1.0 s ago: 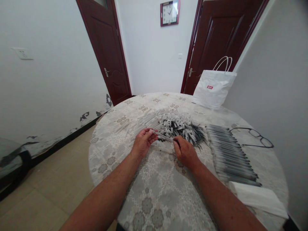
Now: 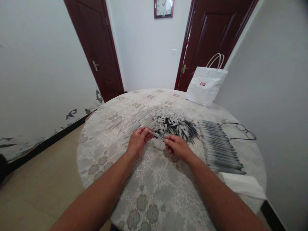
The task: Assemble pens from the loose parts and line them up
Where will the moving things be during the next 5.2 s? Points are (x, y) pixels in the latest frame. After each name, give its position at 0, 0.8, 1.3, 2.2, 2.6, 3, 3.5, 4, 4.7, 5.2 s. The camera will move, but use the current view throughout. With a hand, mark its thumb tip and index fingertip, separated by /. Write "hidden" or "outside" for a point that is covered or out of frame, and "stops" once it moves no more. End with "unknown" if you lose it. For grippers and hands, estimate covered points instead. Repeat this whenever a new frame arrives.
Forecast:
translucent grey pen: (157, 135) (221, 140) (220, 150) hidden hidden hidden hidden hidden hidden hidden
left hand: (149, 129)/(150, 129) (155, 137)/(154, 136) (153, 136)/(153, 134) (148, 136)/(151, 133) (150, 140)/(154, 135) (154, 142)/(156, 139) (152, 143)/(156, 141) (150, 143)/(157, 141) (153, 143)/(157, 137) (153, 145)/(154, 143)
right hand: (165, 140)/(164, 143) (215, 142)/(211, 142) (223, 152)/(218, 151) (172, 138)/(169, 137) (173, 136)/(171, 134) (168, 138)/(165, 133) (167, 141)/(166, 140) (166, 143)/(166, 142) (170, 142)/(168, 140) (172, 141)/(171, 137)

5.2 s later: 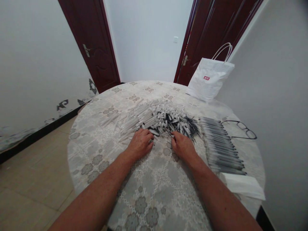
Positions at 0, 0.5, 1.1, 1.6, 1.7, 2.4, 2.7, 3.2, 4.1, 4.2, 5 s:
translucent pen barrel: hidden hidden hidden hidden hidden hidden (163, 131) (157, 143) (156, 148) (156, 148) (152, 151)
black ink refill: hidden hidden hidden hidden hidden hidden (182, 126) (174, 130) (170, 132) (170, 132) (174, 136)
left hand: (152, 143)/(154, 141) (153, 140)/(154, 139) (148, 134)/(150, 133) (154, 136)/(156, 133) (153, 136)/(155, 133) (166, 137)/(166, 137) (167, 133)/(169, 130) (160, 142)/(159, 139) (161, 143)/(161, 140) stops
right hand: (173, 139)/(171, 135) (170, 141)/(170, 136) (163, 138)/(165, 137) (166, 138)/(169, 136) (167, 139)/(171, 136) (178, 136)/(177, 134) (181, 131)/(180, 129) (176, 132)/(176, 130) (170, 137)/(168, 135) (170, 137)/(168, 136) (185, 126)/(179, 126)

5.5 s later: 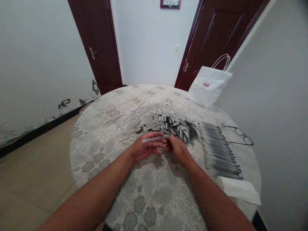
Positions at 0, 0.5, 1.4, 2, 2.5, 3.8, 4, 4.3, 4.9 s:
translucent pen barrel: (154, 139) (155, 138) (138, 125) (133, 125) (136, 126) (139, 125) (138, 125) (143, 127) (149, 131)
left hand: (159, 143)/(163, 136) (157, 136)/(159, 135) (142, 127)/(142, 127) (141, 126)/(140, 127) (143, 127)/(142, 128) (147, 128)/(146, 129) (147, 128)/(146, 129) (151, 130)/(150, 130) (155, 134)/(154, 133)
right hand: (171, 137)/(164, 146) (166, 141)/(165, 146) (162, 141)/(158, 135) (154, 138)/(150, 135) (170, 144)/(164, 141) (166, 146)/(165, 143) (167, 145)/(167, 143) (168, 143)/(169, 143) (169, 139)/(167, 138)

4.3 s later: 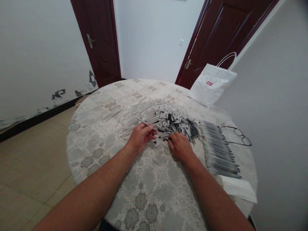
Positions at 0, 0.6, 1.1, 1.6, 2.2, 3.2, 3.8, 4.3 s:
translucent pen barrel: (146, 123) (152, 128) (154, 130) stops
left hand: (154, 127)/(152, 127) (158, 131)/(157, 130) (162, 135)/(161, 132) (163, 135)/(162, 133) (165, 137)/(164, 135) stops

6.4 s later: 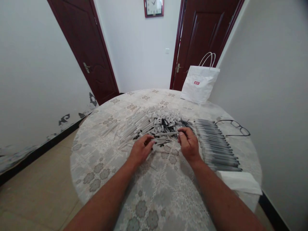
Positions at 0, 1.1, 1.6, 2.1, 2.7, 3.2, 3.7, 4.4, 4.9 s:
translucent pen barrel: hidden (158, 139) (151, 138) (155, 138) (213, 134) (218, 138) hidden hidden hidden
translucent pen cap: (153, 140) (141, 132) (139, 133) hidden hidden hidden hidden hidden hidden
translucent pen barrel: hidden hidden hidden hidden hidden hidden hidden (153, 140) (148, 137)
left hand: (154, 142)/(155, 140) (142, 133)/(142, 130) (141, 133)/(142, 133) (148, 134)/(149, 133) (155, 141)/(155, 141) (155, 143)/(156, 143) (150, 140)/(152, 140) (149, 142)/(152, 141) (149, 136)/(150, 138)

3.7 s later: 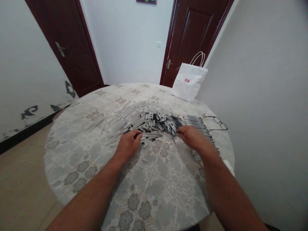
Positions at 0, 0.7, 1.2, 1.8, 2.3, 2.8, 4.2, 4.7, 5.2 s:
translucent pen barrel: hidden (145, 135) (140, 132) (134, 129) (133, 128) (134, 129) (139, 131) stops
black ink refill: hidden hidden hidden hidden (173, 130) (167, 124) (158, 130) (154, 133) (154, 131)
left hand: (142, 135)/(144, 135) (141, 137)/(143, 136) (142, 131)/(142, 133) (136, 127)/(135, 130) (137, 128)/(135, 129) (137, 128)/(135, 129) (141, 131)/(141, 132) (134, 128)/(135, 130) (136, 128)/(135, 130)
right hand: (180, 134)/(178, 134) (156, 138)/(156, 137) (154, 138)/(153, 136) (173, 138)/(174, 135) (172, 137)/(172, 129) (163, 129)/(164, 127) (168, 129)/(160, 125) (158, 138)/(157, 137) (156, 136)/(155, 135)

